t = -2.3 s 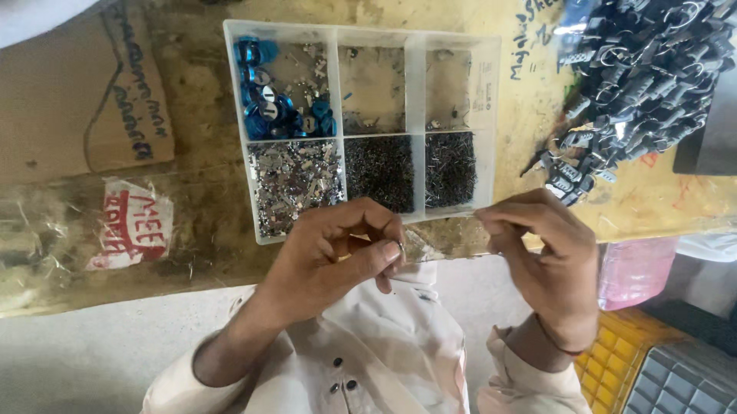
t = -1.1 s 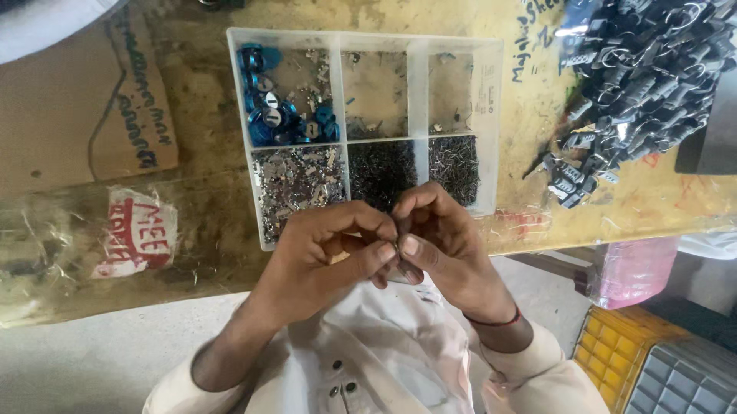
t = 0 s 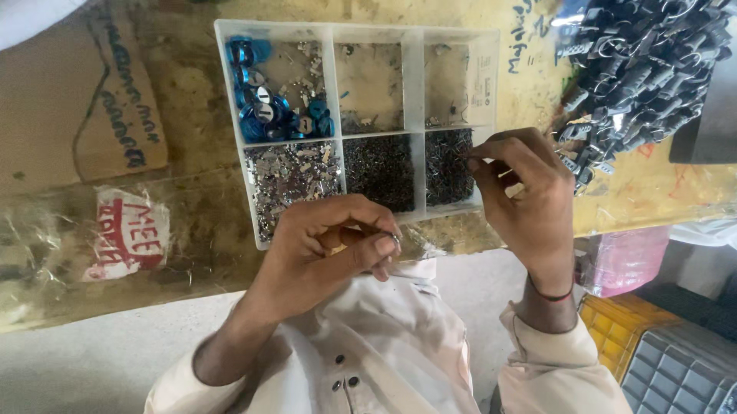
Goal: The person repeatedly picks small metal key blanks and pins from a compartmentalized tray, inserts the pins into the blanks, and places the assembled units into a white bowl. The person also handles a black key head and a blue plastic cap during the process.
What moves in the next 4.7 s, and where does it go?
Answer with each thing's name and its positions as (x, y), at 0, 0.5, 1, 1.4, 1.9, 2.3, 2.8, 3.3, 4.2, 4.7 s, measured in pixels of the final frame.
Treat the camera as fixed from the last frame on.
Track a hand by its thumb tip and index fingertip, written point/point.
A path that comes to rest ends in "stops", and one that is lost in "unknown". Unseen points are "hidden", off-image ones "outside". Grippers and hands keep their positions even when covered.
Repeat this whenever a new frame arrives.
small silver metal plate: (396, 241) (400, 233) (386, 236) (373, 239) (375, 238) (384, 238) (404, 255) (406, 259) (415, 280) (425, 287)
grey lock cylinder: hidden hidden hidden hidden hidden (537, 123) (425, 229) (410, 242) (419, 260) (429, 268)
black-headed keys on a ring: (543, 154) (543, 154) (543, 154) (543, 152) (562, 151) (546, 146) (465, 233) (431, 248) (454, 269) (462, 270)
left hand: (384, 244)/(395, 235) (388, 237)/(398, 228) (373, 239)/(381, 228) (363, 242)/(371, 229) (364, 240)/(372, 227) (368, 240)/(376, 229) (392, 260)/(406, 238) (394, 262)/(403, 246) (399, 285)/(414, 266) (407, 291)/(421, 271)
right hand: (478, 160)/(478, 152) (474, 165)/(478, 154) (587, 140)/(595, 138) (547, 163)/(547, 139) (551, 148)/(563, 137) (531, 149)/(551, 124) (444, 245)/(458, 213) (420, 252)/(428, 234) (466, 267)/(464, 243) (478, 248)/(470, 247)

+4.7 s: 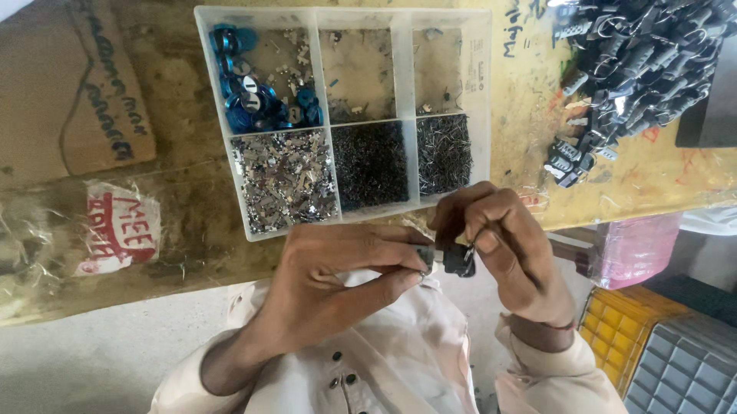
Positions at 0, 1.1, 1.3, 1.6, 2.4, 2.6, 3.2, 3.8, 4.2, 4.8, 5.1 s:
small silver metal plate: (421, 276) (418, 270) (420, 268) (400, 251) (381, 254) (389, 258) (392, 249) (387, 230) (398, 237) (393, 243) hidden
grey lock cylinder: (425, 256) (420, 250) (422, 250) (398, 234) (381, 238) (389, 243) (390, 235) (411, 206) (409, 223) (402, 239) (384, 214)
black-headed keys on a ring: (458, 258) (444, 262) (445, 261) (478, 267) (551, 120) stops
left hand: (403, 280)/(417, 259) (399, 272)/(413, 253) (400, 268)/(412, 248) (381, 258)/(391, 237) (363, 259)/(370, 235) (372, 261)/(380, 239) (374, 256)/(383, 235) (373, 236)/(382, 227) (385, 241)/(391, 231) (382, 249)/(377, 248) (387, 233)/(380, 221)
right hand: (476, 236)/(468, 235) (430, 272)/(449, 235) (432, 265)/(439, 240) (488, 259)/(462, 237) (457, 279)/(453, 260) (474, 326)/(455, 312) (398, 255)/(396, 224) (428, 207)/(407, 182) (419, 226)/(408, 207) (411, 232)/(404, 223) (401, 227)/(401, 201)

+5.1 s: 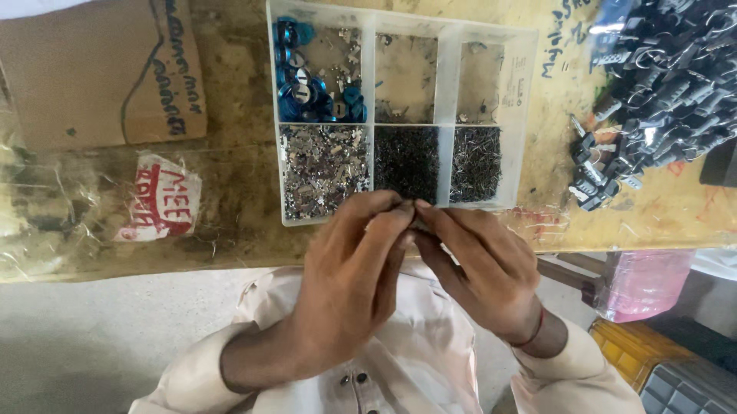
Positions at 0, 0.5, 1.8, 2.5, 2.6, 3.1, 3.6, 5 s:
grey lock cylinder: (412, 217) hidden hidden (417, 204) (416, 205) hidden hidden (582, 372)
blue lock cap: hidden hidden (331, 53) (428, 209) (429, 210) (425, 208) (420, 205) (597, 355)
left hand: (413, 236)/(409, 223) (389, 213)/(389, 191) (396, 221)/(409, 198) (390, 238)/(407, 217) (390, 234)/(407, 212) (403, 224)/(423, 196) (409, 211)/(420, 188) (389, 269)/(400, 199)
right hand: (424, 232)/(431, 206) (422, 169)/(416, 153) (344, 56)/(335, 38) (443, 207)/(437, 196) (441, 209)/(436, 199) (418, 221)/(426, 169) (600, 137)/(604, 129) (528, 288)/(472, 242)

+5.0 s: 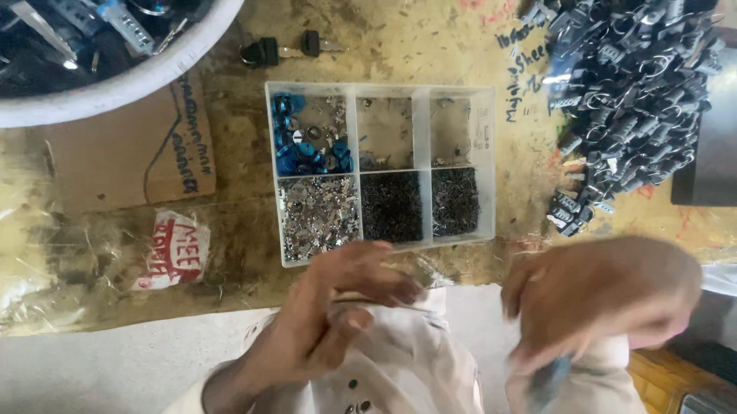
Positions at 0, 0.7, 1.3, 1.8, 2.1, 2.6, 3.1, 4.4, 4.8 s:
small silver metal plate: hidden hidden (332, 228) (391, 256) (390, 263) (390, 261) (396, 249) (411, 253) (409, 261)
left hand: (378, 302)/(383, 238) (320, 238)/(312, 231) (324, 243)/(326, 224) (377, 262)/(383, 246) (375, 261)/(381, 240) (373, 265)/(379, 244) (387, 254)/(392, 242) (397, 255)/(406, 245) (396, 268)/(400, 254)
right hand: (498, 311)/(442, 273) (392, 238)/(391, 227) (398, 229)/(398, 216) (400, 258)/(404, 249) (397, 263)/(390, 258) (402, 271)/(401, 253) (432, 226)/(425, 213) (415, 258)/(431, 245) (418, 263)/(432, 249)

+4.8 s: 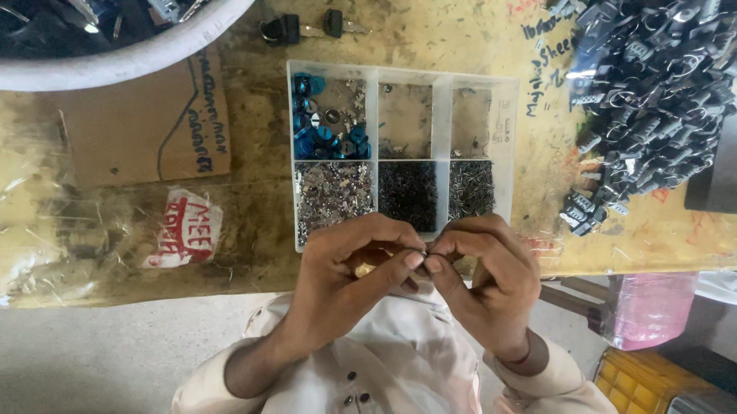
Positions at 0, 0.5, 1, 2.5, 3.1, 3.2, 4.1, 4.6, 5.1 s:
small silver metal plate: (423, 253) (408, 264) (412, 257) (434, 274) (433, 264) (437, 269) (414, 253) (424, 254) (414, 255)
grey lock cylinder: hidden hidden hidden (448, 246) (436, 253) (440, 254) (438, 238) (428, 241) (421, 255)
black-headed keys on a ring: hidden hidden hidden (490, 249) (460, 260) (466, 264) (544, 162) stops
left hand: (410, 259)/(415, 245) (400, 265)/(403, 261) (402, 258)/(404, 254) (422, 270)/(439, 253) (423, 269)/(433, 253) (422, 269)/(433, 252) (399, 253)/(410, 241) (412, 258)/(417, 258) (405, 259)/(400, 259)
right hand: (430, 256)/(446, 243) (456, 212)/(457, 190) (581, 153)/(574, 140) (474, 263)/(490, 234) (458, 265)/(454, 245) (471, 269)/(464, 251) (449, 241)/(439, 215) (435, 252)/(427, 224) (438, 250)/(425, 238)

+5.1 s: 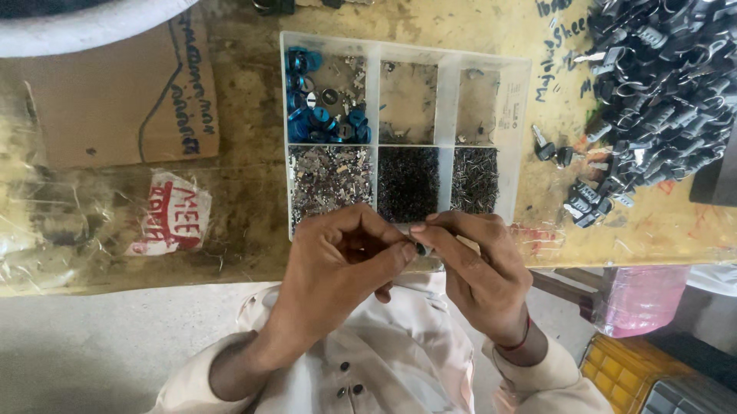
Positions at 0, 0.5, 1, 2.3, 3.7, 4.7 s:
grey lock cylinder: (421, 245) (418, 250) (405, 227) (412, 219) hidden (528, 310)
black-headed keys on a ring: (553, 151) (553, 151) (553, 151) (553, 151) (469, 231) hidden
blue lock cap: hidden hidden hidden (423, 217) (433, 231) (548, 291)
left hand: (405, 250)/(399, 249) (403, 253)/(395, 253) (407, 241)/(400, 218) (414, 245)/(404, 233) (415, 225)/(423, 202) (373, 293)/(413, 238)
right hand: (439, 240)/(427, 229) (434, 241)/(422, 233) (404, 237)/(414, 208) (437, 219)/(435, 207) (484, 226)/(484, 199) (532, 318)/(481, 289)

